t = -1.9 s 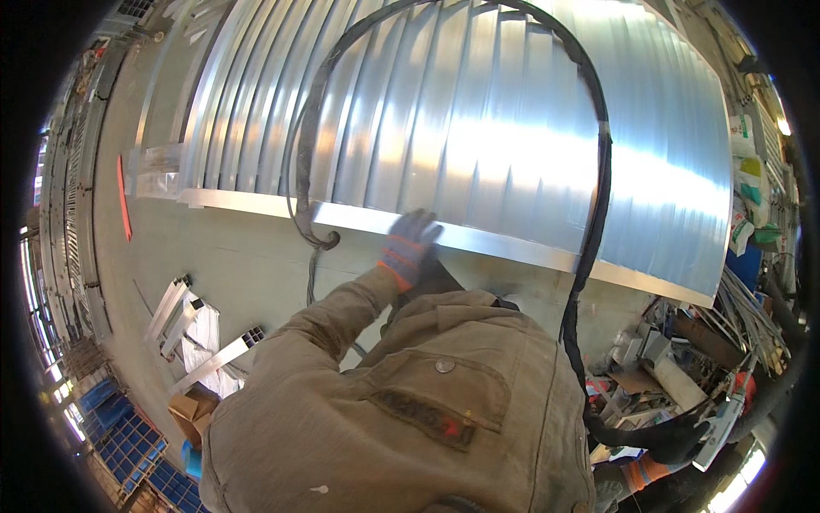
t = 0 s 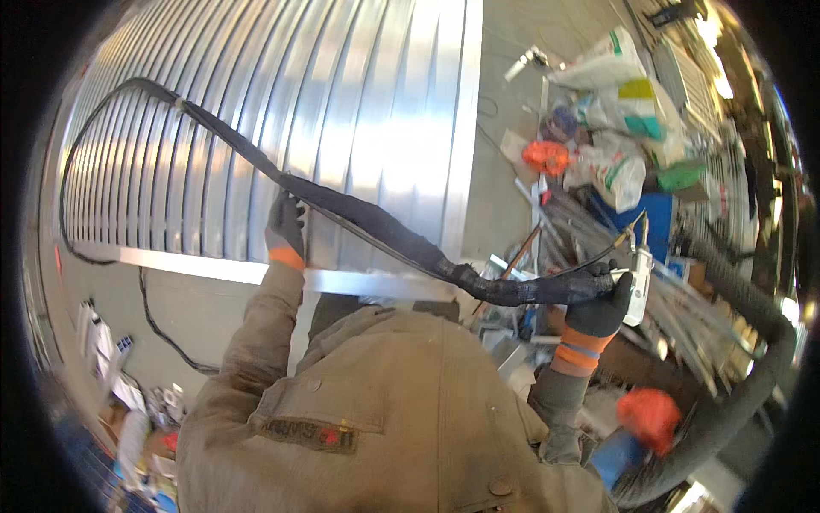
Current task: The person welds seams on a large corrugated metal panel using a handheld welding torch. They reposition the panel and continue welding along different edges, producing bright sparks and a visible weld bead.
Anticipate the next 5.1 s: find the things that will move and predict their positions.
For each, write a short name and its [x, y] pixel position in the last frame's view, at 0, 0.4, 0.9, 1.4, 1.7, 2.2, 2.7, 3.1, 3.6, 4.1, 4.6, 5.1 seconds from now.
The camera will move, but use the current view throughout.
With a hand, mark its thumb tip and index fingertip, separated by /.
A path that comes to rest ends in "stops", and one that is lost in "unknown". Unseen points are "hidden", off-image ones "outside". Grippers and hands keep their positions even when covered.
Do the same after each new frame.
silver handheld laser welding torch: [637, 285] [653, 183] [680, 115] [678, 53] [665, 11] outside outside outside outside outside outside outside
black sleeved torch cable: [182, 105] [240, 91] [264, 88] [295, 52] [255, 101] [277, 73] [406, 19] [424, 19] [420, 31] [421, 30] outside [454, 1]
left hand: [287, 201]/[287, 192] [379, 240]/[347, 227] [372, 244]/[346, 230] [319, 139]/[291, 161] [310, 94]/[282, 135] [333, 64]/[325, 75] [459, 2]/[448, 16] [470, 5]/[463, 21] [451, 27]/[454, 44] [453, 33]/[461, 44] [459, 33]/[466, 50] [406, 48]/[407, 73]
right hand: [626, 289]/[609, 274] [643, 182]/[629, 173] [662, 120]/[655, 111] [675, 55]/[660, 49] [663, 12]/[645, 5] outside outside outside outside outside outside outside

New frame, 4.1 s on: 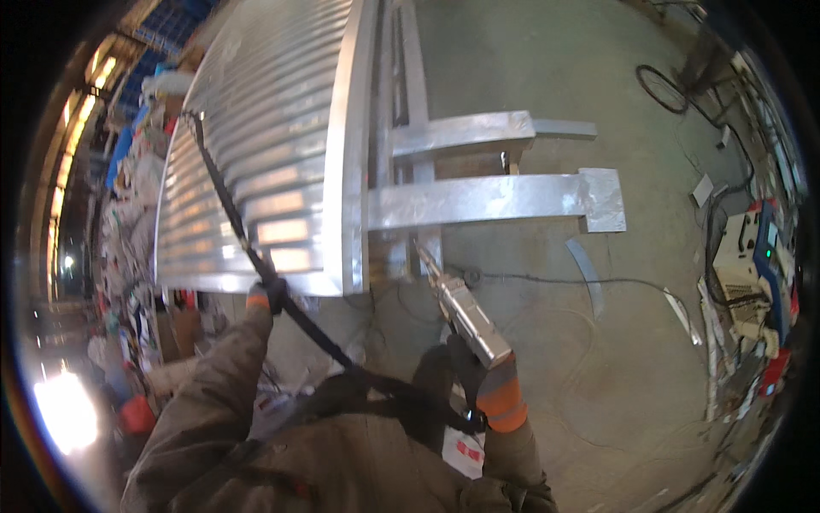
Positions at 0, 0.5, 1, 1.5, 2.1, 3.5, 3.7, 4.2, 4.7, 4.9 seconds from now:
silver handheld laser welding torch: [473, 321] [387, 343] [374, 329] [381, 311] [382, 308] [395, 311] [398, 313] [392, 317] [406, 320] [407, 322]
black sleeved torch cable: [246, 244] [234, 269] [258, 266] stops
left hand: [282, 278]/[280, 289] [271, 282]/[266, 292] [229, 236]/[216, 243] [228, 237]/[219, 247] [238, 245]/[235, 250] [227, 247]/[226, 251] [227, 246]/[225, 250] [226, 243]/[223, 249] stops
right hand: [457, 352]/[461, 337] [378, 370]/[381, 348] [365, 359]/[371, 341] [373, 344]/[379, 326] [375, 341]/[380, 322] [386, 347]/[394, 337] [389, 348]/[396, 339] [385, 352]/[392, 344] [397, 359]/[404, 351] [398, 361]/[404, 354]

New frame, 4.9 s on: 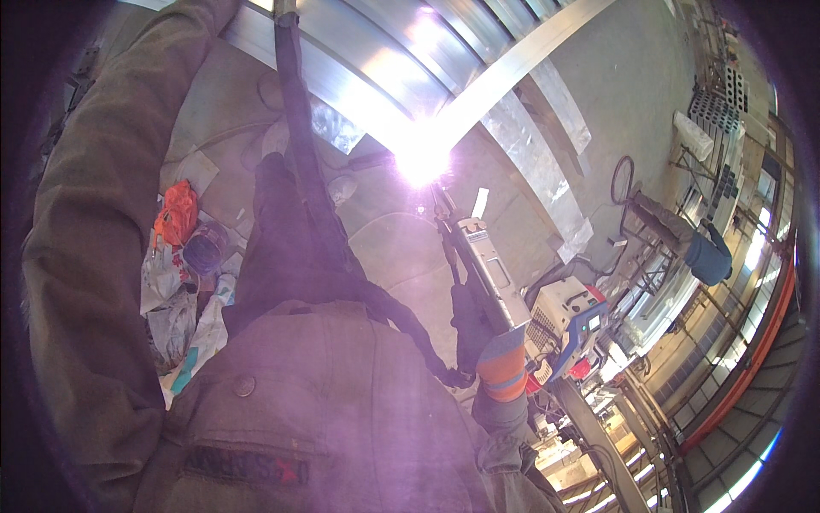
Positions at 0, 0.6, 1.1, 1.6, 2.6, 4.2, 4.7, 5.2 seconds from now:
silver handheld laser welding torch: [491, 271] [489, 278] [486, 286] [500, 260] [499, 249] [493, 270] [492, 277] [490, 285]
right hand: [456, 299]/[459, 291] [455, 309]/[457, 294] [454, 317]/[456, 297] [464, 287]/[476, 267] [462, 276]/[467, 264] [460, 298]/[460, 292] [456, 303]/[461, 293] [454, 314]/[459, 297]

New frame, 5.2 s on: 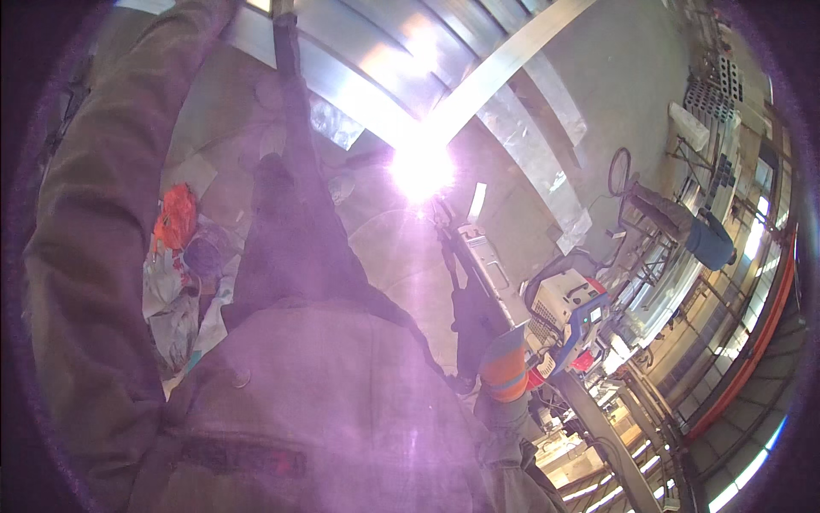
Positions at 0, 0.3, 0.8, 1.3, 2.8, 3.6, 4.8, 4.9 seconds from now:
silver handheld laser welding torch: [492, 274] [551, 286] [662, 246] hidden [634, 14] [627, 1] [631, 34] [632, 26]
black sleeved torch cable: [283, 9] [286, 3] [291, 35] outside hidden hidden hidden hidden
right hand: [457, 304]/[461, 288] [522, 308]/[521, 292] [638, 259]/[625, 241] unknown

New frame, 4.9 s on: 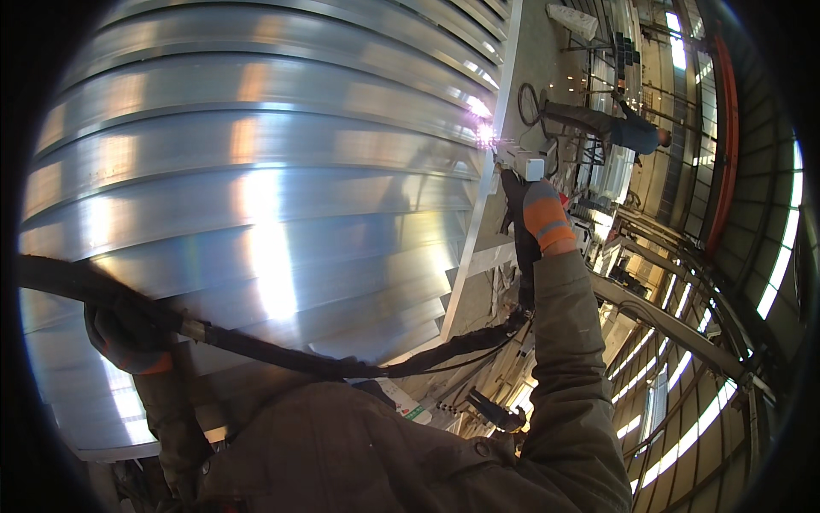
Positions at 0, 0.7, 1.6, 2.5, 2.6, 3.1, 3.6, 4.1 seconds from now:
silver handheld laser welding torch: [524, 165] [530, 183] [518, 183] [516, 181] [516, 181] [518, 185] [519, 189] [517, 196]
right hand: [500, 179]/[509, 175] [520, 219]/[517, 193] [498, 196]/[507, 208] [497, 187]/[508, 211] [497, 191]/[512, 207] [499, 203]/[511, 202] [515, 228]/[512, 228] [500, 210]/[506, 218]

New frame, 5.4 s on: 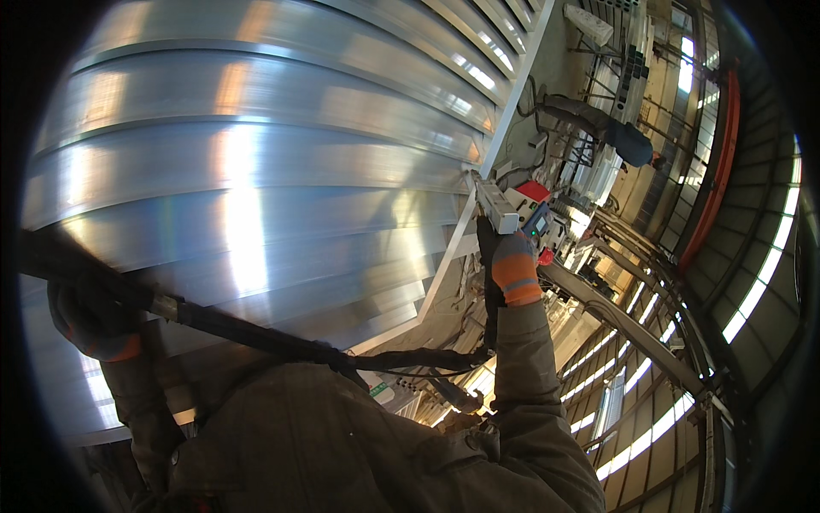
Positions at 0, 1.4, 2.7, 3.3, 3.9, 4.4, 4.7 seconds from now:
silver handheld laser welding torch: [496, 208] [497, 217] [507, 211] [505, 211] [507, 215] [504, 251] [487, 254]
right hand: [477, 232]/[490, 232] [488, 243]/[484, 228] [488, 223]/[491, 231] [487, 222]/[495, 229] [488, 232]/[494, 231] [488, 263]/[494, 256] [470, 269]/[476, 263]

